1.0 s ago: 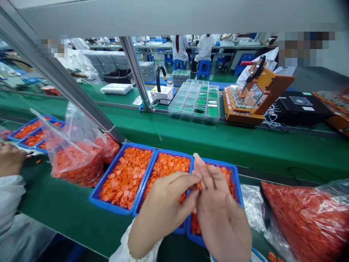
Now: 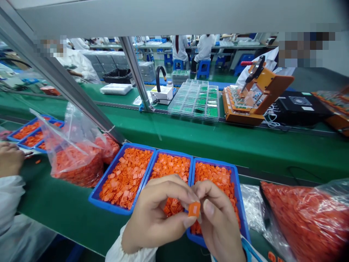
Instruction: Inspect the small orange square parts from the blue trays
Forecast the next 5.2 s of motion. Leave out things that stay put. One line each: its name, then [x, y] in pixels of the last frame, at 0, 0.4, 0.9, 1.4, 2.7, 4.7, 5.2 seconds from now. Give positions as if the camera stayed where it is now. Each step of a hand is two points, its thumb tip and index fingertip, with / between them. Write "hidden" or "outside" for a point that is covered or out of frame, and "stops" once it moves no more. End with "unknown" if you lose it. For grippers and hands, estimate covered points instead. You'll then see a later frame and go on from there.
left hand: [197, 217]/[197, 204] [198, 221]/[200, 206] [201, 227]/[201, 206] [203, 224]/[201, 205] [137, 179]/[137, 176] [180, 221]/[173, 203] [176, 215]/[173, 203]
right hand: [206, 201]/[197, 204] [205, 209]/[197, 213] [204, 206]/[197, 210] [205, 205]/[198, 211] [226, 214]/[232, 221] unknown

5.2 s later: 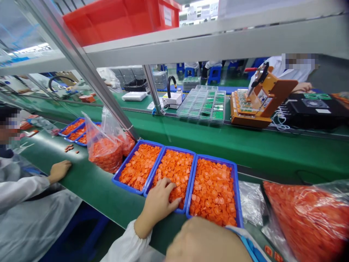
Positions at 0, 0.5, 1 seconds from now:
left hand: [178, 197]/[176, 188] [176, 193]/[175, 191] [177, 183]/[172, 187]
right hand: outside/[155, 243] [156, 244]/[163, 224] [156, 240]/[164, 216]

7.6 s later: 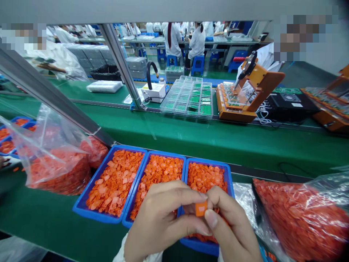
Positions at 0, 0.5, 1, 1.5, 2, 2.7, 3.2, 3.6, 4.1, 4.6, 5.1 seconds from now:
handful of orange square parts: hidden hidden [222, 226] [223, 226] [213, 224] [208, 232] hidden hidden hidden hidden [205, 228]
small orange square part: hidden hidden hidden hidden hidden hidden [189, 215] [187, 213] [190, 202] [189, 212] [186, 216]
left hand: [225, 238]/[210, 208] [212, 219]/[206, 207] [213, 225]/[204, 212] [169, 203]/[169, 193] [222, 232]/[217, 215] [218, 249]/[192, 247] [196, 221]/[189, 223] [191, 220]/[190, 223] [182, 207]/[196, 215] [196, 233]/[196, 207] [194, 239]/[191, 215]
right hand: [204, 210]/[202, 224] [207, 212]/[205, 226] [228, 210]/[208, 230] [233, 205]/[210, 229] [226, 204]/[204, 222] [203, 205]/[198, 232] [205, 192]/[198, 204] [206, 206]/[189, 216] [190, 205]/[187, 220] [191, 211]/[182, 220] [209, 209]/[188, 230]

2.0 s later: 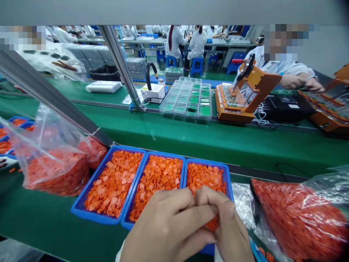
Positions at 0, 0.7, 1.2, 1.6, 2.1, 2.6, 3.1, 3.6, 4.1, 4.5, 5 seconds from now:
handful of orange square parts: [213, 223] [208, 231] hidden hidden hidden hidden [205, 227] [207, 225] [207, 225] [207, 224] [201, 218]
small orange square part: hidden hidden [189, 214] [187, 212] [190, 201] [189, 211] [186, 214] [186, 215] [186, 216] [173, 194] hidden
left hand: [222, 230]/[217, 214] [218, 247]/[192, 246] [196, 220]/[189, 222] [191, 218]/[190, 221] [182, 206]/[196, 214] [195, 232]/[196, 206] [194, 238]/[191, 213] [193, 236]/[186, 211] [190, 242]/[182, 192] [175, 205]/[167, 176] [190, 215]/[189, 210]
right hand: [225, 203]/[203, 221] [203, 203]/[198, 231] [204, 191]/[198, 203] [206, 205]/[189, 215] [190, 204]/[187, 219] [190, 210]/[182, 220] [208, 208]/[188, 229] [219, 207]/[191, 230] [222, 210]/[187, 231] [218, 201]/[184, 225] [209, 196]/[181, 184]

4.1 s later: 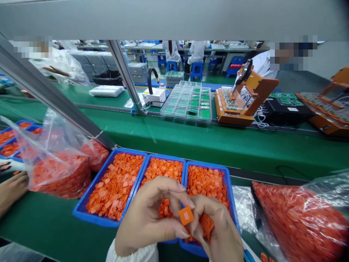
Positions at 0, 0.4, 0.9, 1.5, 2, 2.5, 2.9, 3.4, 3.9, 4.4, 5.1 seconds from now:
handful of orange square parts: [207, 226] [207, 224] [201, 218] [202, 220] [202, 222] hidden hidden hidden hidden hidden hidden
small orange square part: [186, 215] [173, 195] hidden hidden hidden hidden hidden hidden hidden hidden hidden
small orange square part: hidden hidden hidden hidden hidden [195, 202] [197, 207] [193, 209] stops
left hand: [190, 240]/[183, 192] [176, 205]/[168, 177] [190, 215]/[189, 210] [194, 210]/[206, 212] [194, 208]/[200, 216] [196, 206]/[196, 202] [205, 218]/[210, 198] [200, 232]/[201, 204] [198, 232]/[199, 204] stops
right hand: [221, 210]/[187, 231] [217, 202]/[185, 226] [209, 197]/[182, 186] [209, 199]/[186, 182] [205, 194]/[185, 183] [195, 203]/[183, 202] [199, 201]/[185, 210] [204, 214]/[198, 203] [202, 215]/[195, 206] [198, 215]/[190, 206] [201, 216]/[197, 208]

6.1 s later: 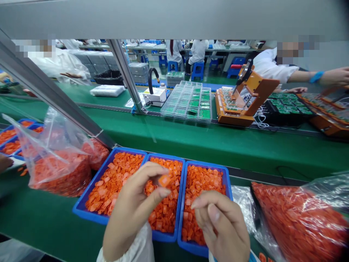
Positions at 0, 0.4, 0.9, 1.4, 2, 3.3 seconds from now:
left hand: [169, 185]/[170, 174] [178, 195]/[182, 189] [213, 214]/[207, 211] [215, 216]/[210, 218] [215, 212]/[216, 216] [183, 206]/[206, 198]
right hand: [208, 201]/[194, 206] [230, 186]/[227, 203] [229, 176]/[230, 188] [226, 178]/[226, 191] [224, 179]/[225, 190] [198, 198]/[194, 212]

